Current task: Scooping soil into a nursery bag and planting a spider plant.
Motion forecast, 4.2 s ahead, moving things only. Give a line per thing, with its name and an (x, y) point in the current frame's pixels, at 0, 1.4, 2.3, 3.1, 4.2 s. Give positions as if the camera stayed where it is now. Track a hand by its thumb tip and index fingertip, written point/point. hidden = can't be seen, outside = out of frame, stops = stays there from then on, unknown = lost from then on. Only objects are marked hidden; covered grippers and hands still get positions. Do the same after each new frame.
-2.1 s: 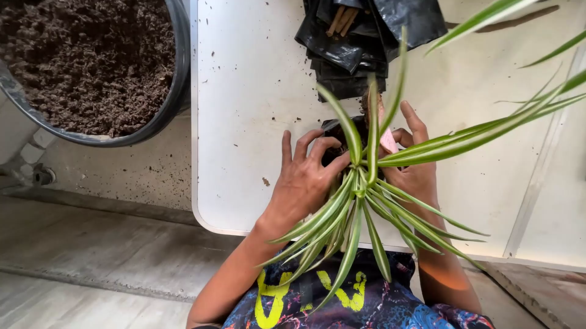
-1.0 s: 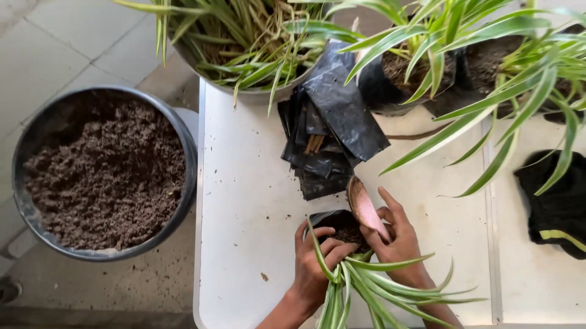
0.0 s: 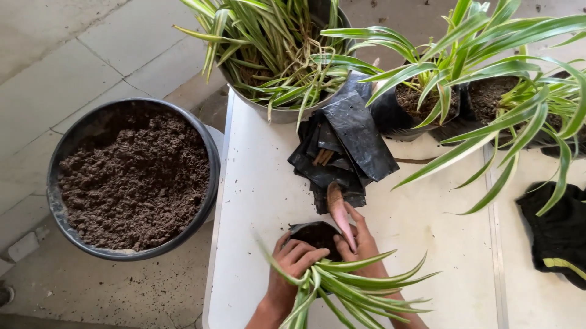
pink plastic rice paddle: (340, 212) (173, 138) (165, 167) (171, 169) (256, 194)
striped spider plant seedling: (316, 272) (260, 250) (263, 250) (242, 256) (252, 265)
open black nursery bag: (315, 243) (264, 222) (261, 223) (256, 237) (256, 237)
left hand: (324, 259)/(327, 251) (249, 232)/(262, 229) (249, 233)/(261, 229) (247, 240)/(259, 239) (263, 241)/(256, 254)
right hand: (335, 236)/(343, 204) (202, 143)/(183, 123) (176, 171)/(174, 159) (184, 173)/(189, 166) (278, 206)/(272, 186)

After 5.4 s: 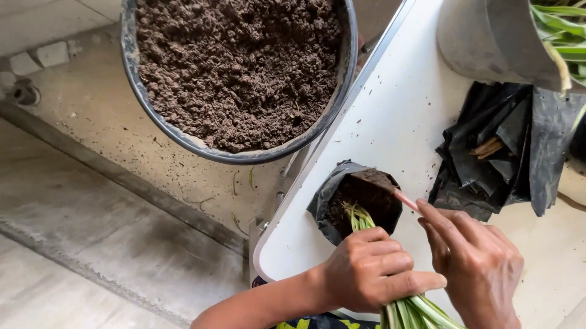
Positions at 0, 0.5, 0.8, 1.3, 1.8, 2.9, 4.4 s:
pink plastic rice paddle: (389, 189) (425, 203) (386, 215) (376, 211) (371, 205) (396, 199) (395, 193)
striped spider plant seedling: (392, 279) (379, 272) (376, 270) (377, 271) (391, 277) (381, 271) (387, 280)
left hand: (428, 272)/(442, 275) (416, 278)/(434, 279) (410, 270)/(431, 277) (407, 270)/(428, 276) (418, 273)/(431, 276) (419, 285)/(425, 275) (417, 267)/(416, 267)
right hand: (425, 214)/(418, 199) (462, 231)/(456, 202) (427, 247)/(417, 214) (441, 253)/(408, 207) (435, 242)/(415, 216) (416, 226)/(422, 199) (381, 223)/(426, 182)

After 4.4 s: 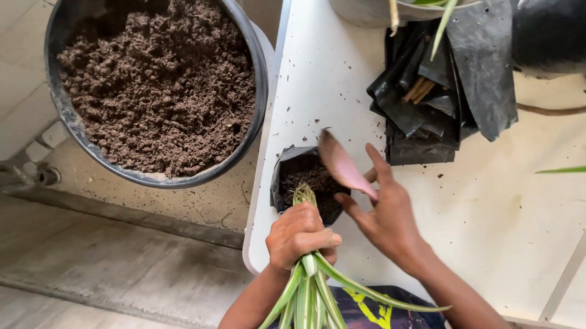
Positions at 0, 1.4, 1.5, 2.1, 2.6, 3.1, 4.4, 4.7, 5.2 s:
pink plastic rice paddle: (342, 165) (374, 178) (372, 175) (375, 176) (370, 187) (372, 182) (413, 189) (403, 203) (412, 170)
striped spider plant seedling: (309, 256) (382, 271) (380, 271) (374, 268) (372, 264) (379, 263) (385, 238) (385, 241) (371, 244)
open black nursery bag: (309, 185) (361, 184) stops
left hand: (334, 236)/(337, 235) (413, 284)/(425, 257) (412, 284)/(422, 256) (406, 282)/(414, 255) (402, 278)/(410, 252) (408, 278)/(410, 254) (415, 237)/(411, 228) (412, 244)/(407, 230) (395, 240)/(393, 235)
right hand: (337, 198)/(369, 145) (434, 212)/(392, 177) (433, 210)/(390, 176) (430, 209)/(392, 176) (405, 223)/(385, 192) (419, 228)/(388, 188) (446, 219)/(437, 186) (437, 239)/(431, 198) (419, 207)/(438, 164)

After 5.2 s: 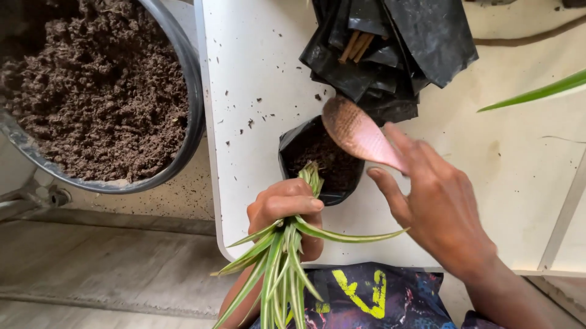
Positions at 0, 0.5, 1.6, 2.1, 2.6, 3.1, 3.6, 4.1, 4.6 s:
pink plastic rice paddle: (360, 135) (332, 119) (342, 174) (334, 159) (337, 157) (339, 127) (246, 116) (133, 78) (147, 110)
striped spider plant seedling: (291, 224) (307, 230) (329, 265) (321, 261) (320, 259) (309, 259) (219, 267) (211, 225) (210, 213)
open black nursery bag: (320, 160) (324, 160) (315, 168) (315, 168) (315, 168) (317, 168) (253, 174) (258, 174) (258, 174)
left hand: (314, 217)/(318, 211) (337, 205)/(339, 220) (365, 246)/(344, 265) (359, 242)/(342, 259) (358, 250)/(344, 261) (342, 249)/(336, 259) (229, 244)/(229, 253) (211, 236)/(246, 232) (210, 225)/(246, 220)
right hand: (372, 173)/(388, 124) (367, 134)/(363, 126) (408, 200)/(359, 175) (408, 186)/(354, 156) (381, 188)/(357, 155) (360, 151)/(354, 150) (267, 134)/(273, 139) (175, 70)/(139, 64) (159, 106)/(166, 107)

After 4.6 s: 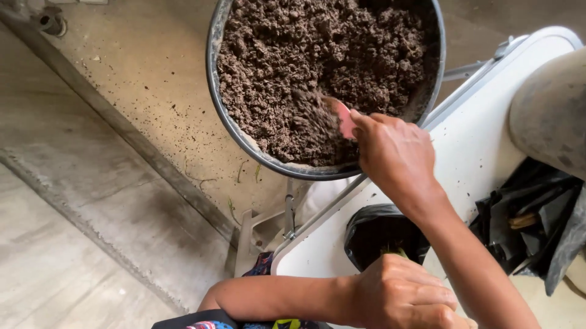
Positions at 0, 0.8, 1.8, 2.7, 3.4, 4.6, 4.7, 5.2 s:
pink plastic rice paddle: (342, 117) (375, 110) (447, 251) (437, 270) (415, 251) (450, 249) (460, 248) (485, 266)
striped spider plant seedling: (407, 283) outside outside outside outside outside outside outside
open black nursery bag: (385, 239) (385, 239) (385, 239) (385, 239) (385, 239) (429, 268) (435, 269) (427, 261)
left hand: (456, 320)/(450, 320) outside outside outside outside outside outside outside
right hand: (361, 129)/(356, 129) (385, 131)/(389, 110) (459, 290)/(472, 257) (447, 314)/(465, 279) (453, 288)/(441, 273) (473, 287)/(469, 262) (476, 284)/(477, 260) (480, 297)/(504, 274)

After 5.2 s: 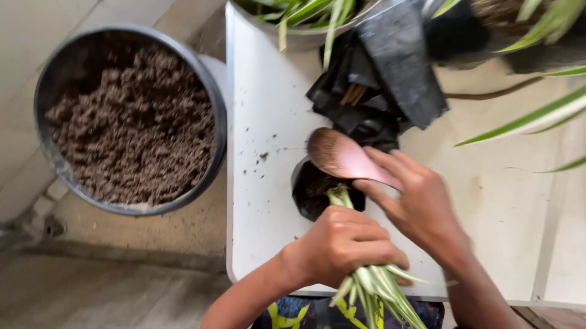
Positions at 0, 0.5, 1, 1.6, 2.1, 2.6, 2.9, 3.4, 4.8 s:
pink plastic rice paddle: (346, 158) (344, 186) (344, 179) (340, 182) (336, 181) (347, 183) (356, 179) (360, 177) (363, 236)
striped spider plant seedling: (361, 256) (345, 247) (336, 225) (336, 222) (337, 225) (329, 223) (327, 234) (321, 225) (323, 181)
left hand: (414, 284)/(401, 263) (373, 254)/(363, 267) (374, 237)/(353, 258) (369, 235)/(349, 255) (384, 244)/(352, 256) (360, 237)/(346, 256) (342, 249)/(349, 255) (345, 226)/(334, 240) (313, 156)/(317, 172)
right hand: (359, 185)/(367, 151) (400, 216)/(365, 187) (406, 205)/(365, 177) (406, 211)/(363, 179) (395, 211)/(362, 184) (408, 216)/(369, 181) (388, 206)/(380, 180) (417, 205)/(383, 173) (374, 249)/(366, 246)

